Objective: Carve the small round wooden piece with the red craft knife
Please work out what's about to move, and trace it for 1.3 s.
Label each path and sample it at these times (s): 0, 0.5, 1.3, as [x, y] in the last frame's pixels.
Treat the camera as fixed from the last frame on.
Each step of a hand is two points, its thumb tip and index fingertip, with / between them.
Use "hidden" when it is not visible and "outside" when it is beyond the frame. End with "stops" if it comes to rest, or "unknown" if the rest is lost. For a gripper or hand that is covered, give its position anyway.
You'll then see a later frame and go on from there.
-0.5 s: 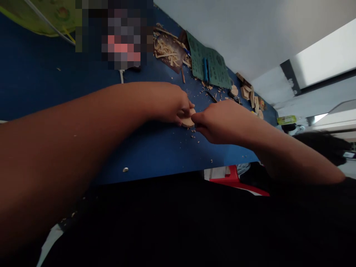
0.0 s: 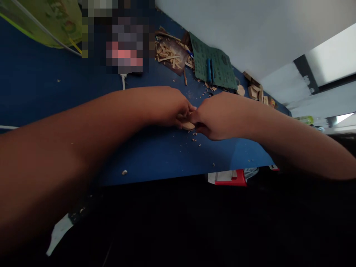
red craft knife: [200, 125] [202, 121] [211, 135]
right hand: [203, 129]/[200, 127] [197, 110]/[198, 113] [204, 138]/[201, 133]

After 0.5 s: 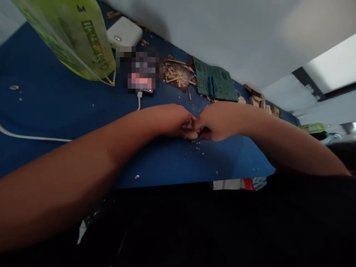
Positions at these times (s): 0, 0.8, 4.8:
red craft knife: [204, 131] [213, 143] [210, 135]
right hand: [199, 121]/[200, 123] [207, 146]/[204, 141] [209, 137]/[210, 138]

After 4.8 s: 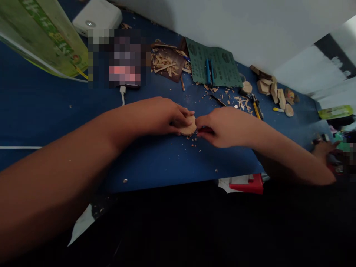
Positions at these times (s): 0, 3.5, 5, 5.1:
red craft knife: [206, 131] hidden [216, 138] [217, 138]
right hand: [205, 133]/[206, 135] [196, 131]/[195, 127] [212, 142]/[206, 134] [212, 142]/[207, 135]

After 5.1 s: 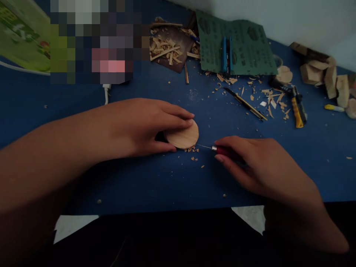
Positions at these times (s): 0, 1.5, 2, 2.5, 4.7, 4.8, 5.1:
small round wooden disc: [182, 135] hidden hidden hidden [180, 121] [178, 117] [175, 116]
red craft knife: [228, 153] [257, 131] [256, 127] [255, 124] [203, 137] [201, 132] [208, 129]
right hand: [220, 160]/[214, 147] [241, 143]/[240, 120] unknown

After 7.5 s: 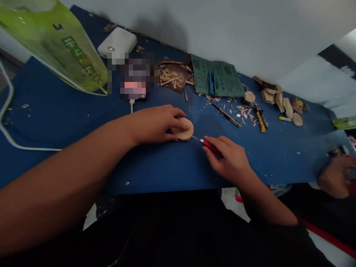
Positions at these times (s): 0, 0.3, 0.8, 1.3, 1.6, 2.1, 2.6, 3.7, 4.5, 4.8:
red craft knife: [212, 148] [209, 151] [208, 151] [208, 149] [208, 149] [207, 152] [209, 151] [209, 136] [207, 140] [211, 140]
right hand: [207, 150]/[204, 139] [205, 153]/[202, 142] [202, 152]/[199, 144] [200, 149]/[199, 150] [199, 147]/[204, 151] [200, 148]/[203, 151] [201, 151]/[205, 150] [202, 143]/[206, 137] [207, 143]/[213, 141] [210, 145]/[212, 142]

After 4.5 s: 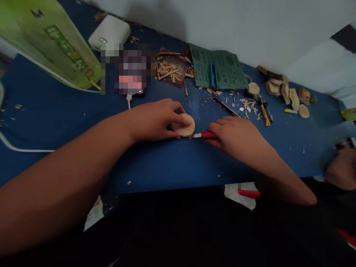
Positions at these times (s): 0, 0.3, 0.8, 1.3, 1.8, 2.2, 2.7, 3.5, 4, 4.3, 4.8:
small round wooden disc: [185, 126] [182, 126] [181, 127] [181, 127] [179, 123] stops
red craft knife: [209, 136] [213, 136] [215, 132] [216, 126] [229, 130] [220, 134] stops
right hand: [210, 139]/[215, 136] [212, 140]/[215, 137] [213, 136]/[213, 133] [216, 133]/[209, 124] [216, 131]/[214, 131] [206, 137]/[205, 136] [206, 137]/[204, 136] [207, 138]/[205, 136] [205, 140]/[204, 137] stops

